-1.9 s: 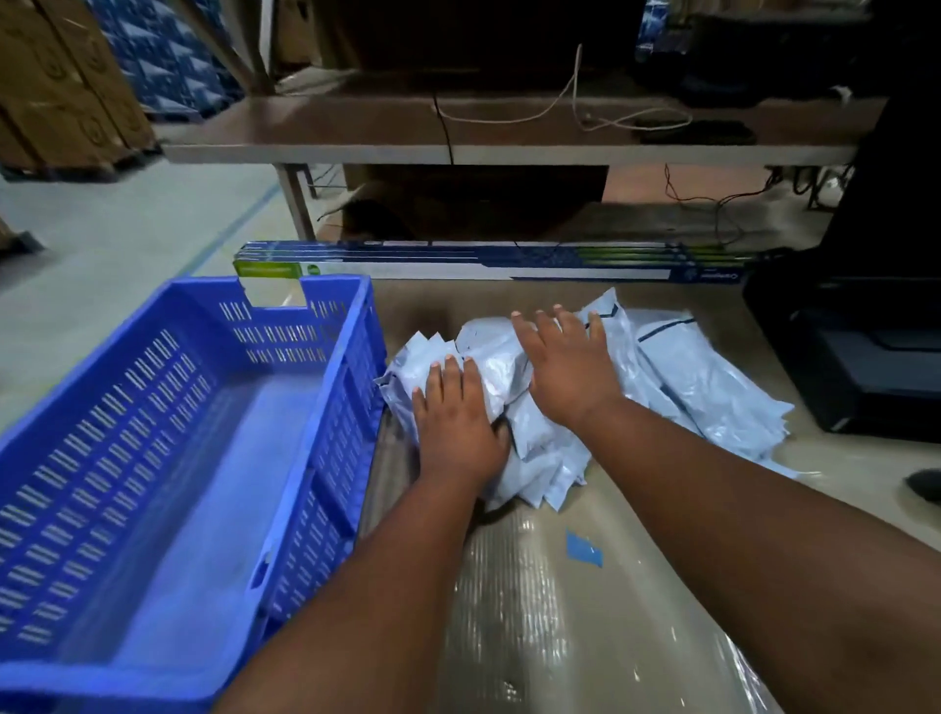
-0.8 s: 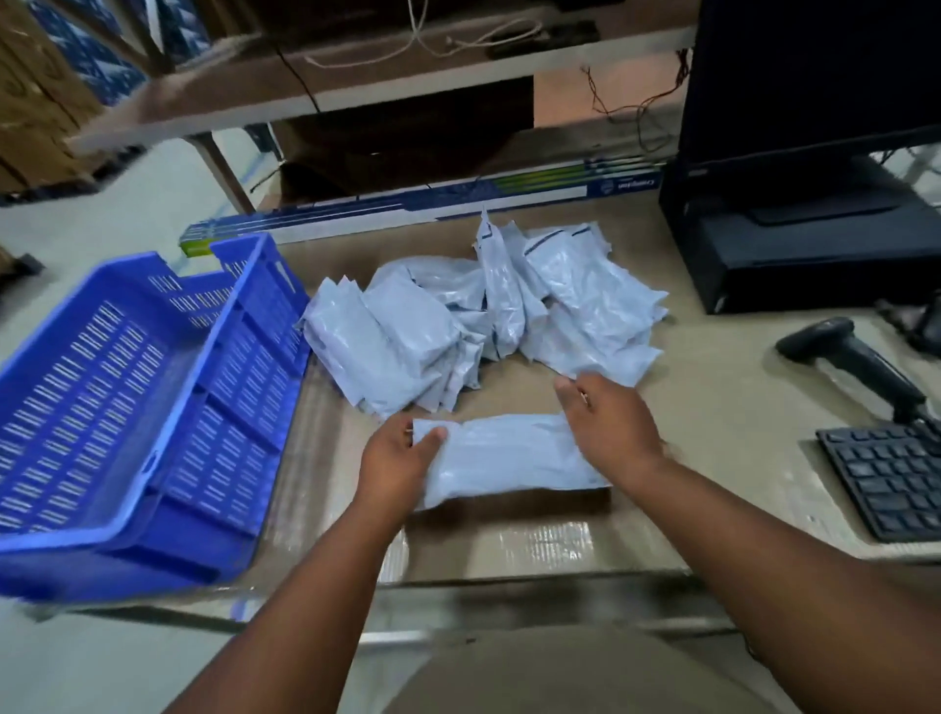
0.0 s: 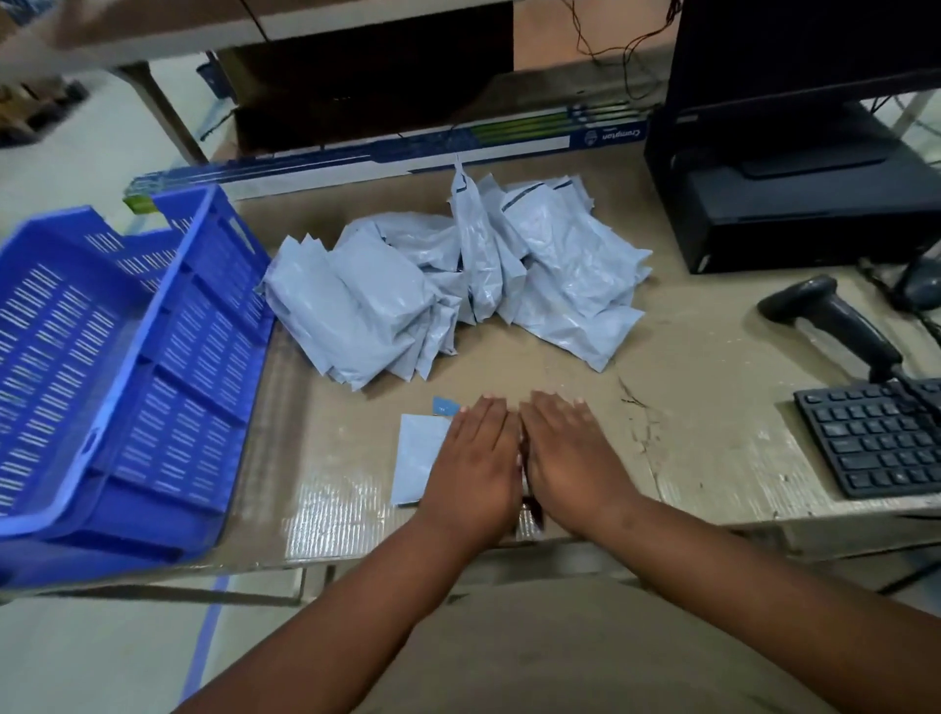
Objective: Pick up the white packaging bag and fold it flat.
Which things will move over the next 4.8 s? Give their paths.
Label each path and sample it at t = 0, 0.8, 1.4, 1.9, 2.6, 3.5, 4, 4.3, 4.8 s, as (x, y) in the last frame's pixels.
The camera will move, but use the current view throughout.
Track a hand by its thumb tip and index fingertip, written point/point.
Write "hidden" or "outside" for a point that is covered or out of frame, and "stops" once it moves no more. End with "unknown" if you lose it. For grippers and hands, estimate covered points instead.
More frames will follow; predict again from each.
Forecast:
white plastic packaging bag: (438, 453) (437, 455) (485, 446) (484, 455) (497, 449) (506, 452) (513, 435) (485, 451) (490, 450)
left hand: (511, 451)/(509, 414) (519, 453)/(507, 407) (471, 455)/(467, 419) (467, 455)/(458, 411) (448, 514)/(427, 447) (502, 508)/(496, 436) (478, 476)/(482, 426) (468, 482)/(455, 430) (432, 468)/(413, 417)
right hand: (533, 443)/(524, 409) (527, 440)/(528, 395) (479, 449)/(482, 410) (480, 450)/(480, 410) (453, 511)/(453, 449) (523, 502)/(532, 435) (486, 475)/(478, 421) (486, 488)/(500, 422) (541, 461)/(555, 402)

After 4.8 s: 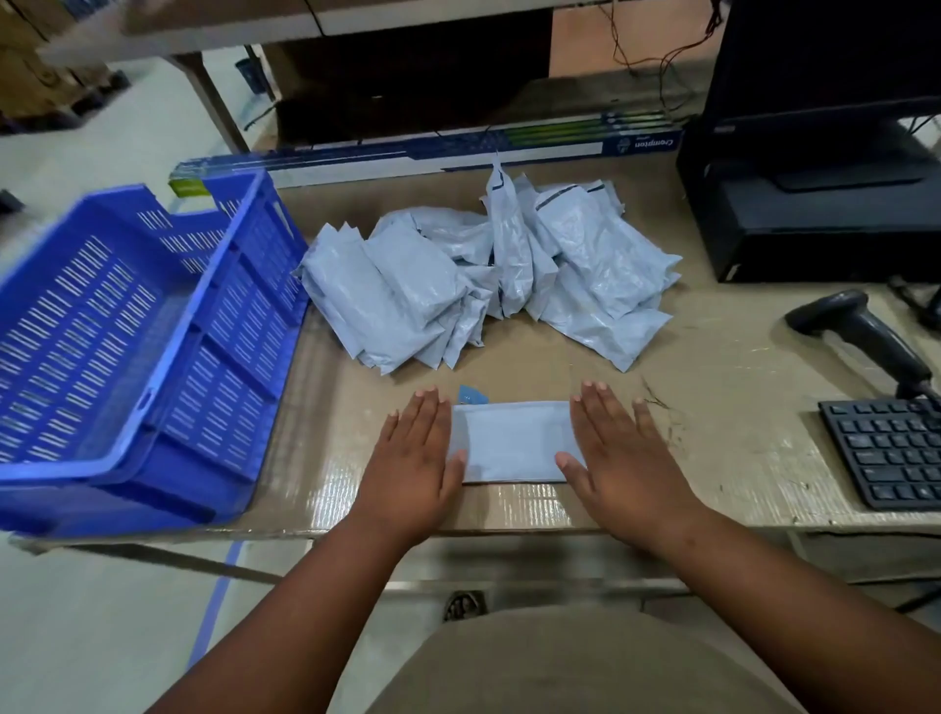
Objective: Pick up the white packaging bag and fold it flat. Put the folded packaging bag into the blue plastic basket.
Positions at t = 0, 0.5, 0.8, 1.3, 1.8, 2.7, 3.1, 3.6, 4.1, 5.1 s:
white plastic packaging bag: (512, 440) (500, 441) (511, 439) (506, 433) (414, 381) (124, 285) (157, 326) (134, 336) (125, 308) (125, 308)
white plastic packaging bag: (418, 271) (418, 271) (418, 271) (418, 271) (418, 271) (418, 271) (418, 271) (418, 271) (418, 271) (456, 272)
left hand: (458, 451)/(440, 401) (465, 455)/(450, 408) (484, 441)/(467, 379) (508, 448)/(476, 418) (415, 370)/(399, 362) (66, 261)/(60, 259) (112, 286)/(108, 281) (95, 277)/(97, 264) (238, 239)/(228, 225) (471, 302)/(463, 249)
right hand: (564, 451)/(580, 396) (525, 472)/(542, 412) (548, 470)/(559, 410) (560, 496)/(551, 459) (475, 467)/(462, 435) (87, 320)/(110, 290) (130, 339)/(156, 314) (122, 332)/(159, 313) (225, 329)/(260, 303) (503, 414)/(508, 359)

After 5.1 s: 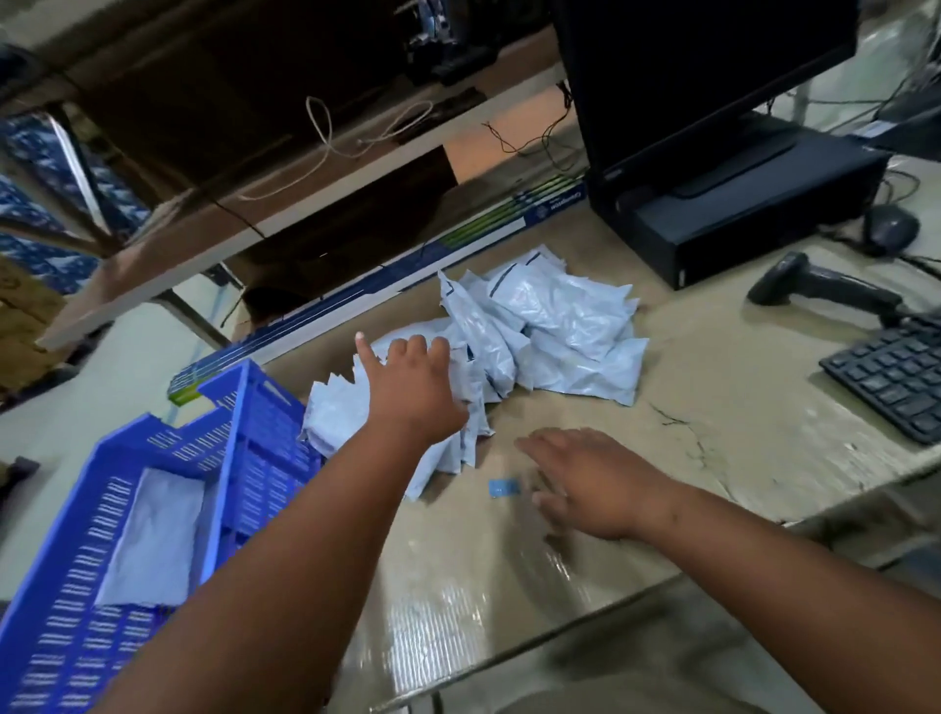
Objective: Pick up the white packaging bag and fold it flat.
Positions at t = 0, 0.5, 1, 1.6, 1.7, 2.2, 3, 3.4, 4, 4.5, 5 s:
white plastic packaging bag: (441, 380) (526, 511) (557, 497) (542, 509) (542, 508) (526, 508) (518, 512) (531, 505) (548, 500) (540, 504) (532, 503)
left hand: (465, 402)/(439, 359) (608, 506)/(565, 474) (564, 519)/(534, 466) (558, 506)/(533, 465) (557, 506)/(532, 464) (522, 527)/(497, 485) (519, 534)/(484, 490) (552, 581)/(493, 516) (582, 550)/(529, 477) (578, 537)/(545, 477) (538, 529)/(509, 482)
right hand: (536, 496)/(518, 440) (613, 503)/(590, 460) (579, 484)/(558, 445) (565, 497)/(547, 455) (565, 497)/(546, 454) (524, 513)/(501, 475) (522, 512)/(500, 475) (543, 562)/(517, 508) (580, 542)/(558, 468) (582, 532)/(563, 468) (543, 528)/(528, 472)

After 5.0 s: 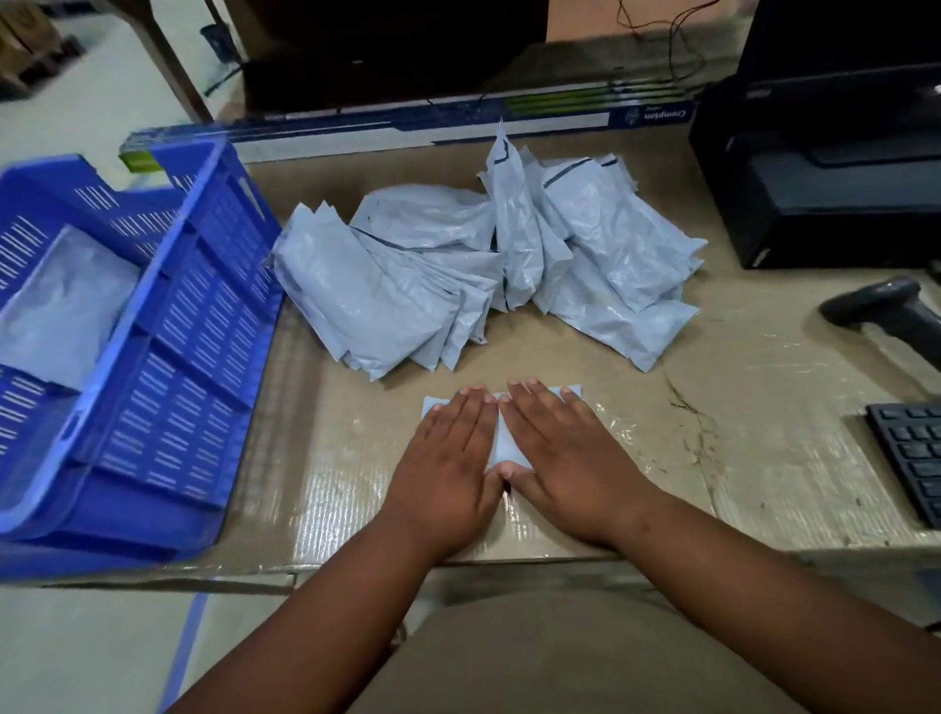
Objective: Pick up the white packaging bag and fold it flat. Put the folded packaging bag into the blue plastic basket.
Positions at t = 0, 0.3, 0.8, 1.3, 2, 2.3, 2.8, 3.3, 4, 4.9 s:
white plastic packaging bag: (503, 431) (509, 430) (487, 422) (503, 429) (497, 432) (472, 401) (176, 232) (89, 292) (111, 291) (96, 292)
left hand: (500, 459)/(487, 401) (487, 473)/(448, 403) (507, 452)/(508, 393) (482, 472)/(440, 401) (513, 447)/(488, 393) (493, 387)/(454, 383) (136, 191)/(99, 189) (29, 279)/(0, 270) (48, 258)/(43, 229) (326, 265)/(335, 242)
right hand: (507, 461)/(511, 398) (550, 454)/(560, 388) (520, 435)/(509, 382) (545, 455)/(563, 383) (561, 473)/(545, 450) (506, 460)/(486, 444) (180, 300)/(170, 279) (60, 324)/(105, 308) (75, 325)/(111, 301) (360, 322)/(386, 305)

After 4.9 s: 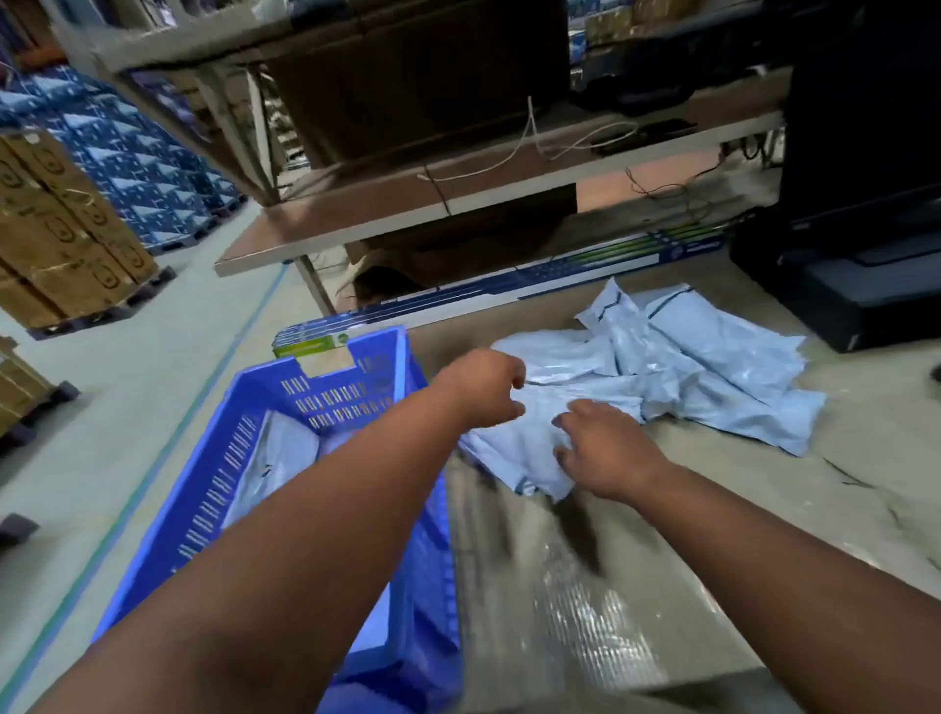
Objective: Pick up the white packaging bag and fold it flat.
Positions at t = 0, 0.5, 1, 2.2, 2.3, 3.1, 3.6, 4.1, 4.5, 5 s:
white plastic packaging bag: (518, 442) (565, 448) (702, 503) (661, 559) (660, 559) (710, 539) (700, 536) (704, 551) (730, 547) (746, 548)
left hand: (518, 408)/(517, 389) (543, 467)/(565, 410) (727, 546)/(697, 458) (763, 563)/(726, 502) (763, 562)/(725, 500) (703, 535)/(672, 500) (696, 540)/(646, 503) (722, 622)/(657, 535) (708, 622)/(657, 539) (780, 599)/(738, 512)
right hand: (556, 450)/(560, 433) (616, 504)/(611, 444) (725, 492)/(705, 451) (759, 552)/(734, 500) (757, 551)/(735, 499) (714, 528)/(695, 493) (713, 529)/(693, 488) (726, 577)/(698, 511) (721, 619)/(688, 538) (774, 576)/(742, 507)

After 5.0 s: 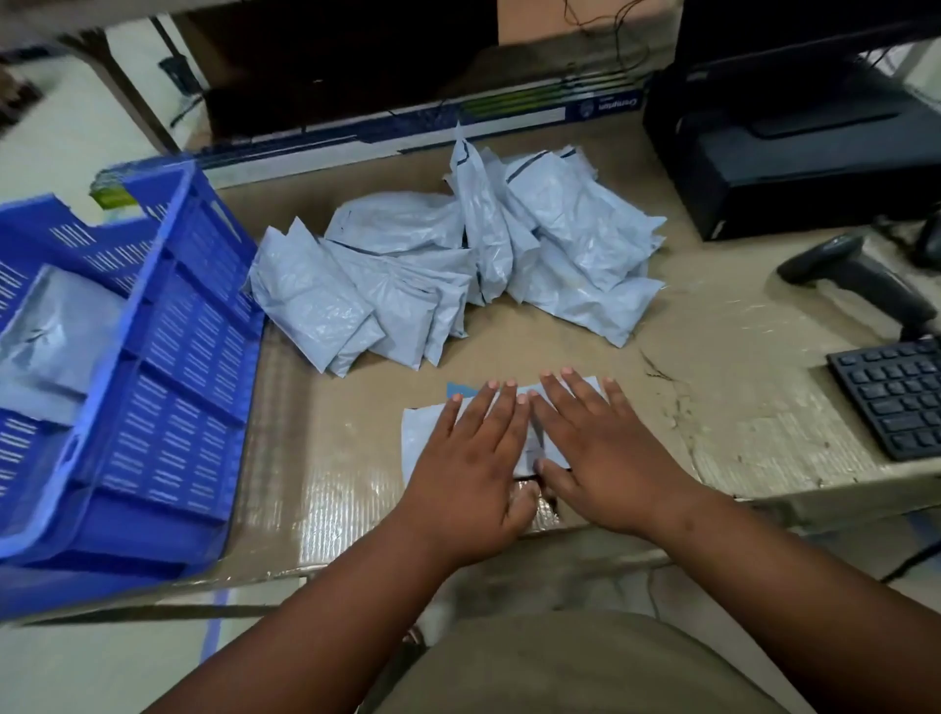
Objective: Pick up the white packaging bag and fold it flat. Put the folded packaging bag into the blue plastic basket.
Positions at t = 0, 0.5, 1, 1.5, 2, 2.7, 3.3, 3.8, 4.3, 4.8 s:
white plastic packaging bag: (522, 434) (522, 437) (506, 429) (504, 433) (504, 431) (508, 437) (432, 357) (95, 220) (29, 319) (93, 343)
left hand: (533, 481)/(519, 400) (547, 484)/(533, 405) (509, 467)/(501, 407) (413, 486)/(381, 427) (494, 455)/(470, 405) (519, 452)/(495, 391) (445, 341)/(407, 329) (108, 191)/(39, 184) (10, 293)/outside (64, 313)/(41, 291)
right hand: (540, 460)/(537, 395) (558, 461)/(554, 401) (506, 448)/(498, 395) (577, 439)/(585, 382) (522, 444)/(531, 393) (553, 448)/(541, 418) (477, 412)/(466, 398) (130, 312)/(122, 273) (60, 345)/(79, 329) (77, 352)/(95, 334)

